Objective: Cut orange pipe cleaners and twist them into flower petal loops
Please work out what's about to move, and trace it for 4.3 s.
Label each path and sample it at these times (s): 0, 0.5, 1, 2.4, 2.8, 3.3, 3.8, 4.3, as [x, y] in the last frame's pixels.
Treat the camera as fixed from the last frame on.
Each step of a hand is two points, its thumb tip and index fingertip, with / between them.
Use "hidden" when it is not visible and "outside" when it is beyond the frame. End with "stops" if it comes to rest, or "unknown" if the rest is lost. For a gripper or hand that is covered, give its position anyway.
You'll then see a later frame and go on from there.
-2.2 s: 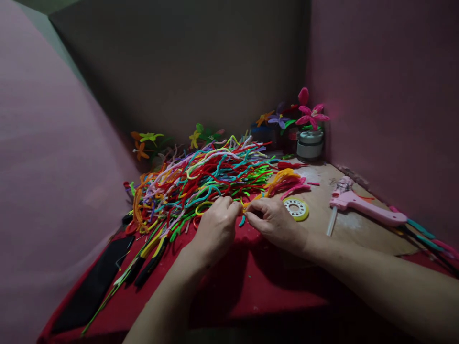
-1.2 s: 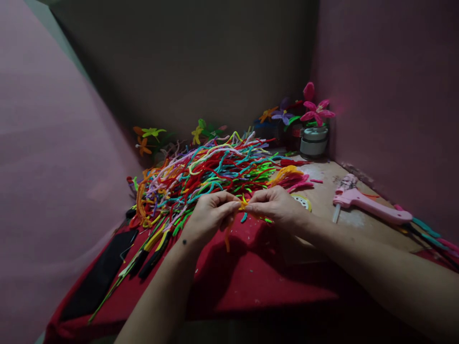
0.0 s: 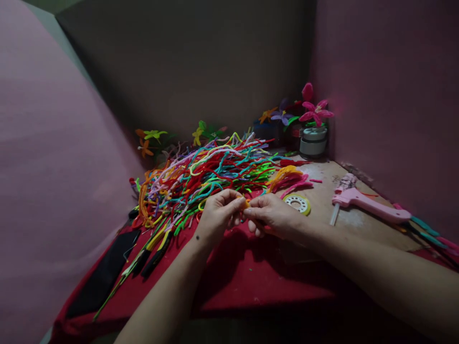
orange pipe cleaner petal: [247, 204] [244, 204] [248, 218] [251, 202] [253, 201] [266, 186] [262, 191] [257, 197]
left hand: [246, 198]/[245, 202] [243, 198]/[240, 204] [247, 198]/[243, 206] [253, 206]/[250, 217] [253, 203]/[252, 213] [262, 218]/[260, 223] [254, 209]/[259, 201] [253, 211]/[258, 213]
right hand: [242, 213]/[245, 222] [241, 212]/[246, 224] [243, 214]/[253, 220] [249, 196]/[256, 202] [252, 191]/[256, 196] [267, 174]/[271, 175] [262, 182]/[266, 178] [254, 192]/[259, 199]

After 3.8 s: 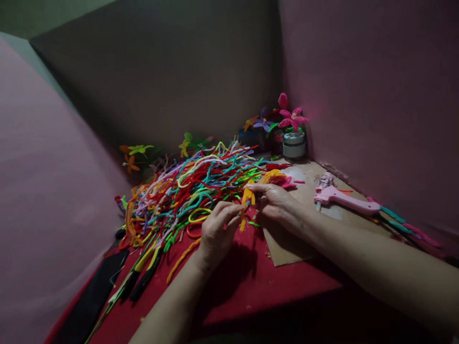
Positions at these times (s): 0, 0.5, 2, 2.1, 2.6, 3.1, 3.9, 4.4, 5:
orange pipe cleaner petal: [248, 198] [242, 205] [239, 208] [240, 208] [242, 211] [243, 206] [239, 209] [241, 203] [242, 203]
left hand: [240, 216]/[244, 208] [238, 220]/[244, 221] [242, 223]/[243, 233] [242, 225]/[245, 234] [238, 217]/[234, 203] [242, 219]/[241, 217] [237, 213]/[231, 203] [246, 216]/[240, 205] [244, 220]/[241, 218]
right hand: [248, 189]/[251, 185] [240, 200]/[245, 206] [245, 212]/[250, 218] [245, 213]/[249, 218] [240, 206]/[248, 211] [241, 206]/[246, 212] [238, 211]/[243, 216] [240, 200]/[241, 200] [244, 201]/[247, 200]

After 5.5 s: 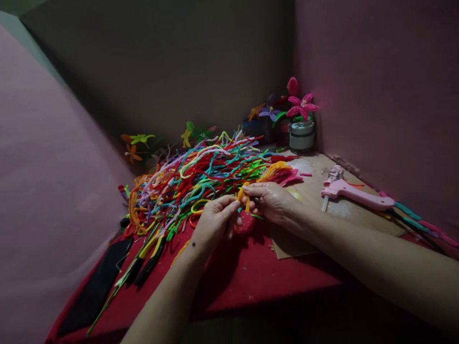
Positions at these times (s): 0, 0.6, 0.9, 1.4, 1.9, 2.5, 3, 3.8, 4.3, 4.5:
left hand: [241, 201]/[245, 209] [237, 201]/[234, 208] [236, 202]/[233, 206] [241, 204]/[236, 210] [238, 201]/[235, 205] [238, 198]/[238, 203] [237, 199]/[236, 205] [240, 202]/[238, 207] stops
right hand: [244, 188]/[245, 195] [239, 204]/[243, 204] [238, 195]/[246, 195] [238, 197]/[244, 201] [240, 194]/[243, 201] [239, 196]/[244, 200] [238, 201]/[238, 202] [243, 188]/[242, 189] [244, 188]/[248, 193] [244, 186]/[245, 191]

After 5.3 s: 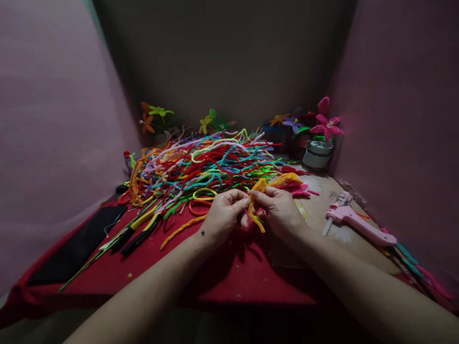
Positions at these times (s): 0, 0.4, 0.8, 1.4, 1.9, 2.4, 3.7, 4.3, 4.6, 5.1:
orange pipe cleaner petal: [258, 188] [256, 187] [246, 196] [240, 198] [236, 199] [237, 197] [244, 196] [244, 198] [250, 192] [259, 189]
left hand: [254, 199]/[252, 206] [252, 199]/[251, 205] [248, 195]/[249, 193] [247, 204]/[243, 210] [243, 208]/[238, 211] [246, 200]/[241, 207] [246, 198]/[245, 203] [247, 201]/[247, 203] [245, 191]/[243, 193] [257, 204]/[253, 214]
right hand: [253, 192]/[253, 196] [251, 192]/[253, 201] [242, 207]/[246, 215] [239, 216]/[244, 222] [238, 217]/[245, 224] [239, 214]/[249, 222] [243, 206]/[249, 215] [244, 214]/[252, 220] [247, 200]/[249, 203] [252, 194]/[254, 196]

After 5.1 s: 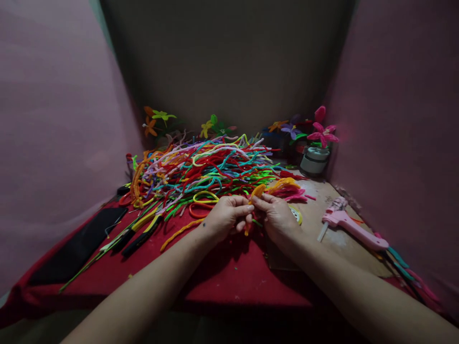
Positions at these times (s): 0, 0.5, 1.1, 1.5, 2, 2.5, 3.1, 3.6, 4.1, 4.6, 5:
left hand: [256, 208]/[252, 217] [259, 217]/[251, 226] [260, 209]/[254, 215] [261, 221]/[251, 222] [254, 203]/[250, 204] [249, 204]/[246, 210] [246, 200]/[247, 201] [249, 204]/[247, 208] [252, 206]/[246, 214] stops

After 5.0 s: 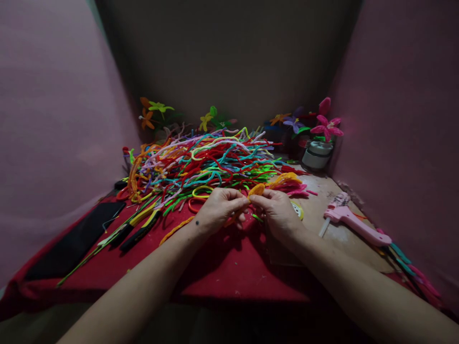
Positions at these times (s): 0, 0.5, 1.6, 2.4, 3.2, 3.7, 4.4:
orange pipe cleaner petal: [256, 191] [256, 191] [252, 194] [255, 191] [257, 189] [263, 165] [285, 177]
left hand: [253, 201]/[248, 207] [253, 201]/[248, 209] [254, 203]/[247, 210] [250, 202]/[245, 208] [249, 203]/[241, 207] [252, 182]/[245, 183] [283, 185]/[272, 187]
right hand: [252, 199]/[252, 202] [252, 199]/[253, 203] [251, 193]/[251, 202] [261, 182]/[258, 193] [253, 190]/[253, 196] [228, 227]/[246, 240] [226, 230]/[237, 238]

